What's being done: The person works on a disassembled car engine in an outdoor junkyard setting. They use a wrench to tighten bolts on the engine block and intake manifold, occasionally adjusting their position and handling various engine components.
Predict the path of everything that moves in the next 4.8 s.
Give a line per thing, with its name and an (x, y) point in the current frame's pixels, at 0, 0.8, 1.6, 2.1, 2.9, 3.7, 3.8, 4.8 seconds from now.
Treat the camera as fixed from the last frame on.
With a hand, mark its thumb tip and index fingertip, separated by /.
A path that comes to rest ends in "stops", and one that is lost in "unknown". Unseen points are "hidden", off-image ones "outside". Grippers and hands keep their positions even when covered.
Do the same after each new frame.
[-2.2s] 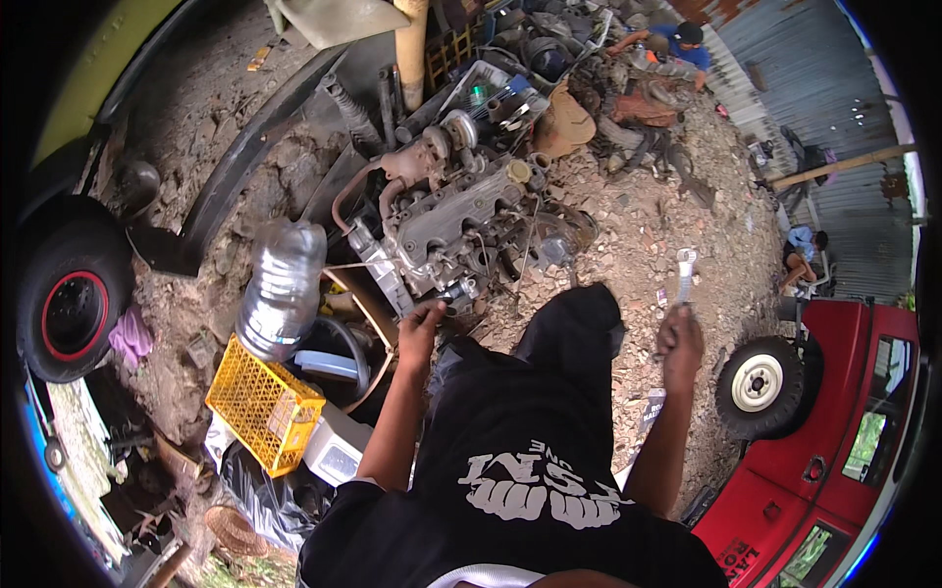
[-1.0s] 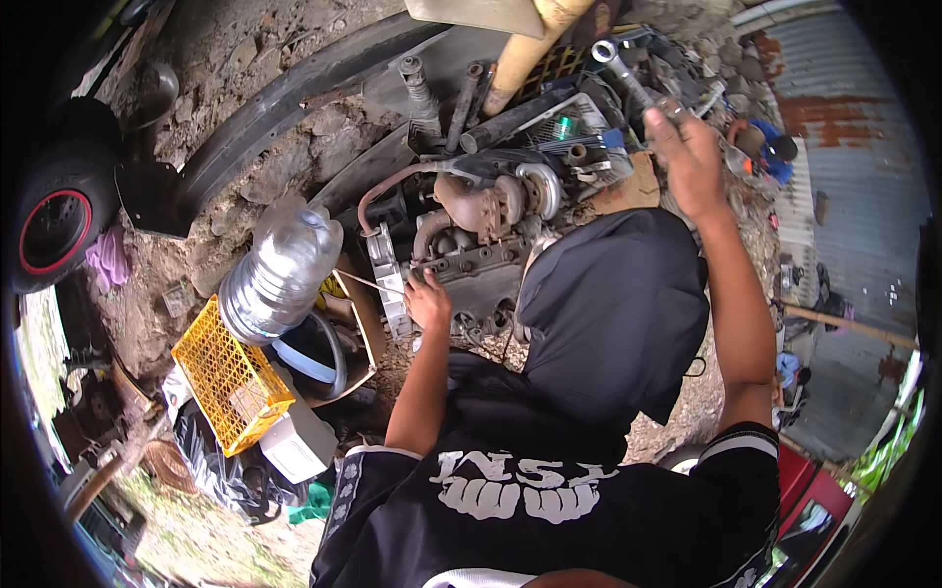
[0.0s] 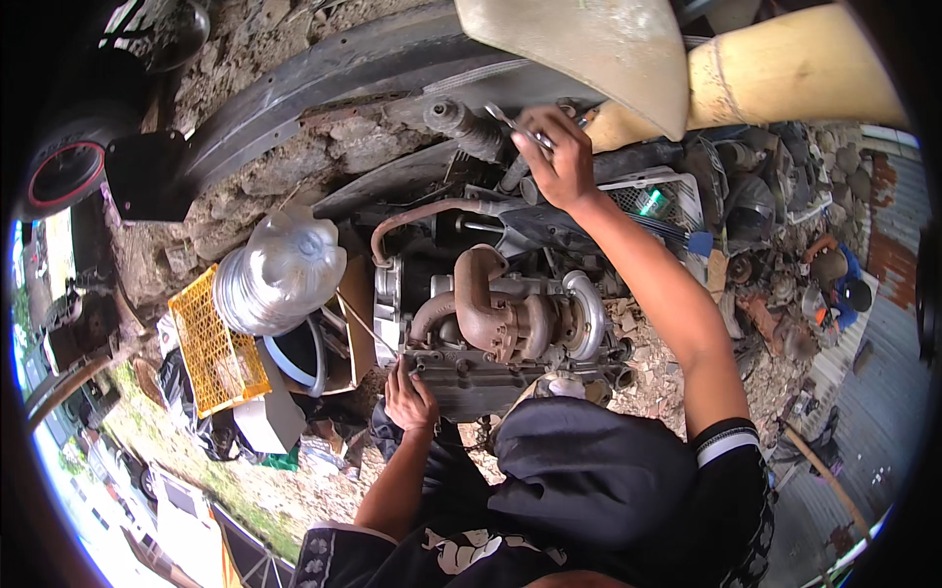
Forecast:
silver combination wrench: (515, 126) (414, 112) (541, 289) (545, 306) (505, 342) (522, 306) (516, 297) (517, 357)
second silver wrench: hidden (423, 116) (537, 282) (592, 307) (674, 266) (658, 268) stops
left hand: (413, 375)/(400, 357) (278, 85)/(265, 81) (498, 312)/(504, 263) (528, 297)/(528, 290) (476, 318)/(483, 324) (492, 332)/(486, 317) (486, 329)/(478, 317) (495, 340)/(497, 317)
right hand: (514, 137)/(525, 127) (424, 133)/(433, 103) (550, 300)/(549, 293) (577, 300)/(552, 321) (699, 266)/(694, 268) (530, 288)/(537, 286) (523, 277)/(533, 278) (507, 387)/(524, 374)

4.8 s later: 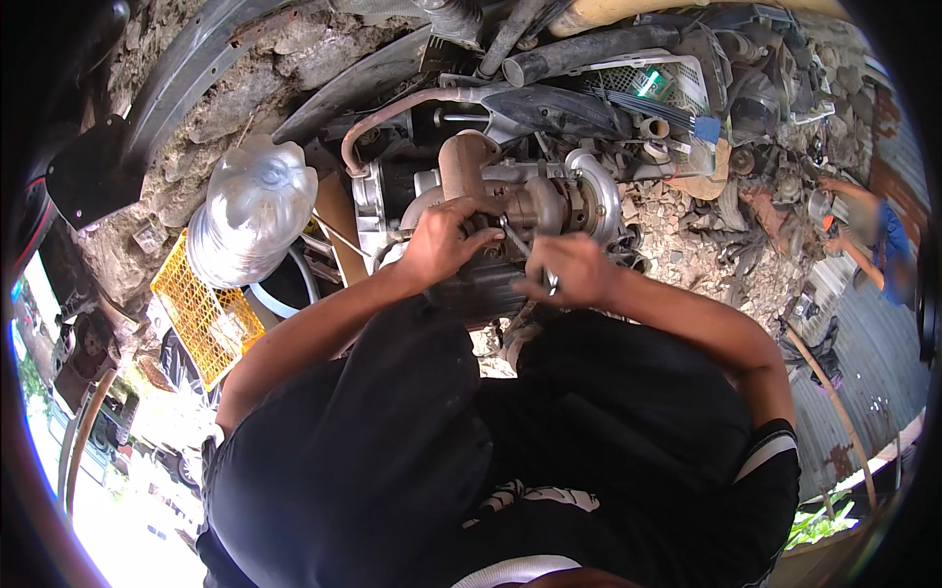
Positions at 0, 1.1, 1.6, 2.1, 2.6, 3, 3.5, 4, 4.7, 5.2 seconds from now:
silver combination wrench: (525, 251) (514, 192) (505, 180) (506, 182) (499, 205) (489, 211) (510, 217) (504, 273) (515, 229) (515, 242)
left hand: (497, 236)/(496, 208) (492, 228)/(495, 208) (491, 220)/(492, 203) (491, 223)/(489, 194) (479, 244)/(476, 225) (483, 241)/(469, 224) (487, 238)/(457, 213) (485, 245)/(457, 224) (485, 244)/(469, 230) (482, 240)/(450, 224)
right hand: (519, 288)/(536, 271) (511, 136)/(512, 163) (482, 133)/(490, 155) (496, 113)/(504, 142) (489, 163)/(496, 196) (462, 194)/(484, 192) (506, 199)/(516, 207) (523, 327)/(508, 301) (501, 236)/(513, 226) (505, 256)/(521, 249)

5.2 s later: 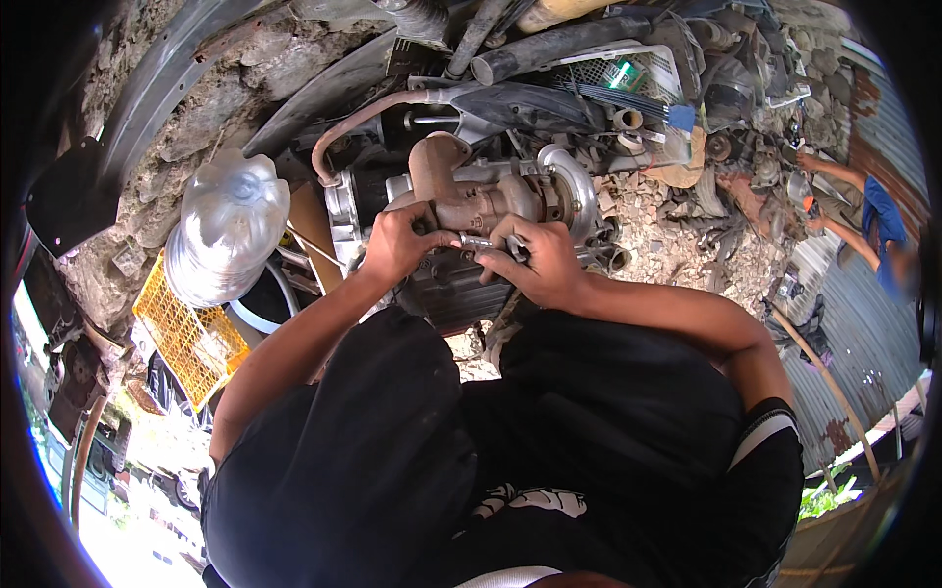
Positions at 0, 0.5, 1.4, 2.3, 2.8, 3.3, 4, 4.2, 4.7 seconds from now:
silver combination wrench: (490, 244) (487, 242) (485, 224) (481, 215) (492, 236) (486, 278) (478, 288) (481, 290) (481, 223)
right hand: (481, 259)/(497, 250) (489, 266)/(490, 237) (483, 226)/(488, 221) (480, 199)/(483, 202) (488, 243)/(491, 230) (511, 324)/(494, 317) (497, 330)/(478, 322) (502, 350)/(494, 323) (465, 220)/(473, 233)

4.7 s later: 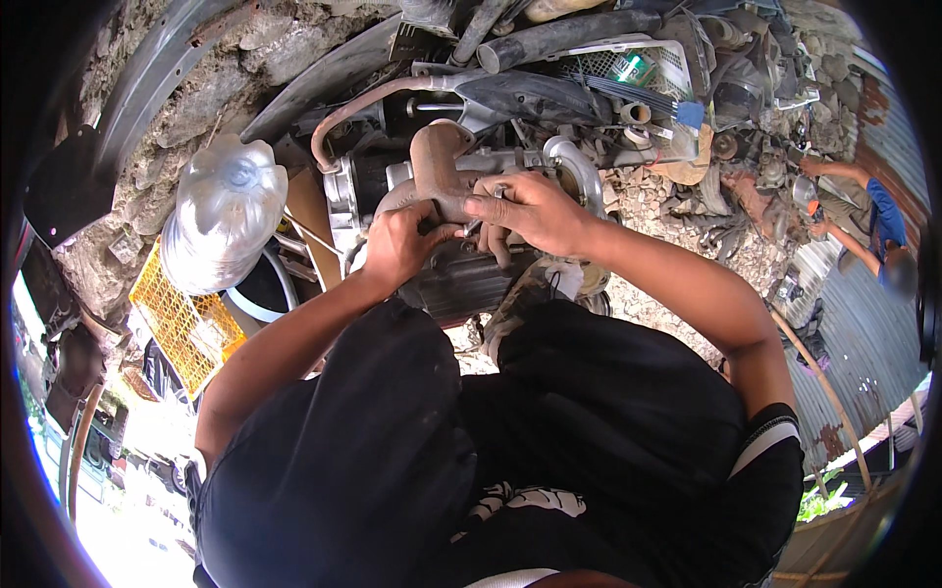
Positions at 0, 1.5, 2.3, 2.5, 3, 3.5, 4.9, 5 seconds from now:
silver combination wrench: (483, 215) (478, 272) (478, 217) (480, 209) (470, 188) (469, 267) (489, 208) (484, 208)
left hand: (458, 232)/(430, 223) (453, 253)/(458, 240) (450, 240)/(444, 231) (456, 253)/(449, 238) (444, 263)/(444, 244) (437, 277)/(450, 239) (444, 279)/(456, 238) (443, 286)/(455, 241)
right hand: (467, 211)/(475, 224) (490, 307)/(482, 292) (467, 233)/(478, 213) (467, 216)/(480, 197) (455, 194)/(478, 172) (485, 325)/(477, 313) (478, 207)/(478, 199) (476, 204)/(468, 189)

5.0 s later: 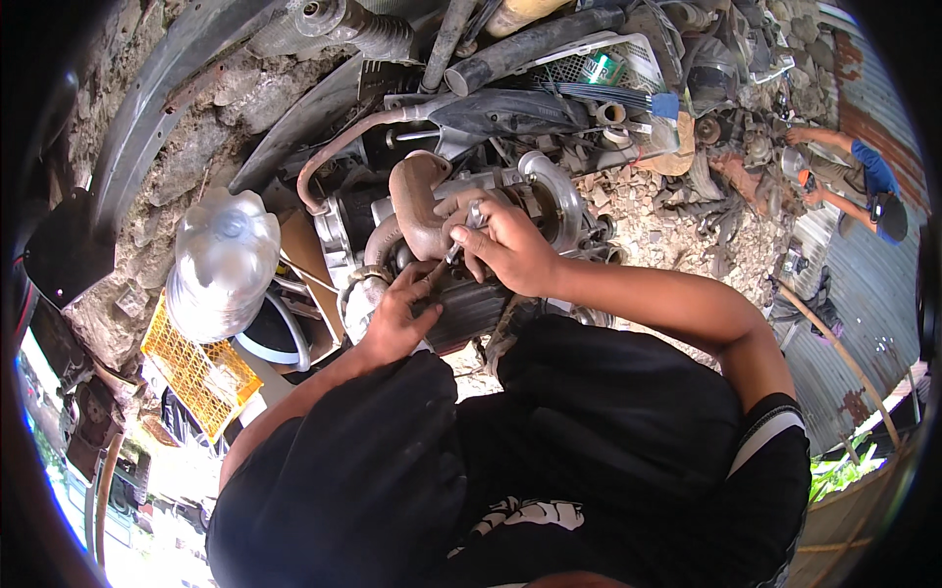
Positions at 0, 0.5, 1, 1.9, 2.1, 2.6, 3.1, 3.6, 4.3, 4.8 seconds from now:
silver combination wrench: (462, 237) (429, 220) (455, 231) (458, 302) (471, 292) (460, 235) (460, 231) (456, 237) (450, 226) (466, 231)
left hand: (437, 315)/(444, 270) (434, 329)/(446, 277) (437, 311)/(445, 274) (433, 319)/(440, 278) (436, 321)/(439, 275) (430, 306)/(435, 270) (432, 304)/(433, 267) (443, 318)/(445, 269) (452, 309)/(451, 267) (460, 320)/(452, 265)
right hand: (453, 235)/(445, 221) (423, 223)/(428, 199) (446, 242)/(451, 227) (489, 342)/(474, 334) (473, 311)/(463, 302) (458, 236)/(457, 234) (458, 223)/(456, 227) (452, 232)/(453, 230) (446, 217)/(456, 203) (463, 238)/(476, 214)

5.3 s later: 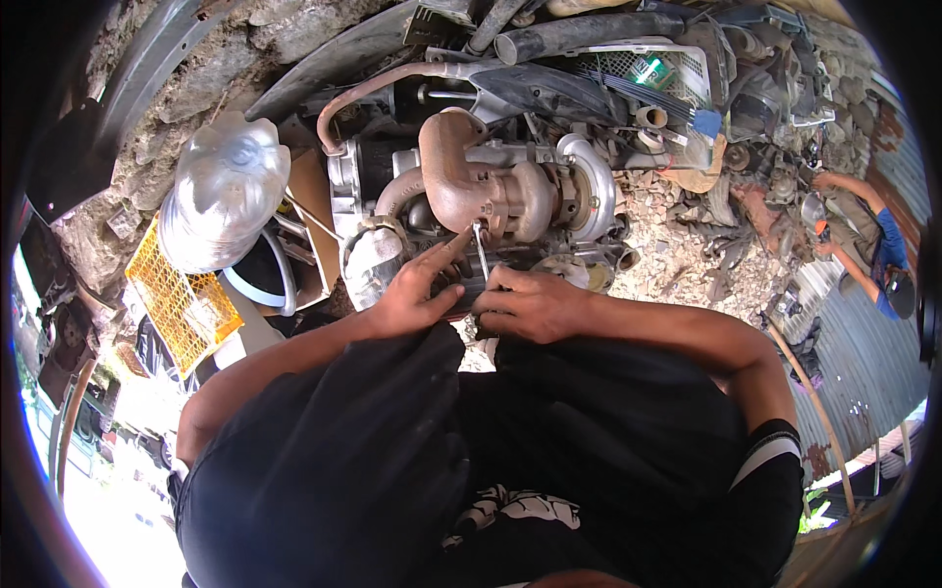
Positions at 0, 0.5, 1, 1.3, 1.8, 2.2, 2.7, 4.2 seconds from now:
silver combination wrench: (483, 262) (478, 259) (502, 230) (494, 192) (496, 202) (503, 200) (496, 205) (480, 263)
left hand: (455, 288)/(467, 229) (444, 269)/(458, 234) (443, 268)/(465, 235) (446, 271)/(464, 232) (453, 282)/(473, 237) (438, 276)/(457, 224) (449, 273)/(465, 233) (441, 271)/(461, 227)
right hand: (503, 329)/(493, 321) (498, 324)/(475, 324) (505, 247)/(501, 226) (490, 187)/(496, 178) (506, 182)/(503, 180) (498, 184)/(515, 167) (492, 196)/(514, 173) (502, 313)/(492, 304)

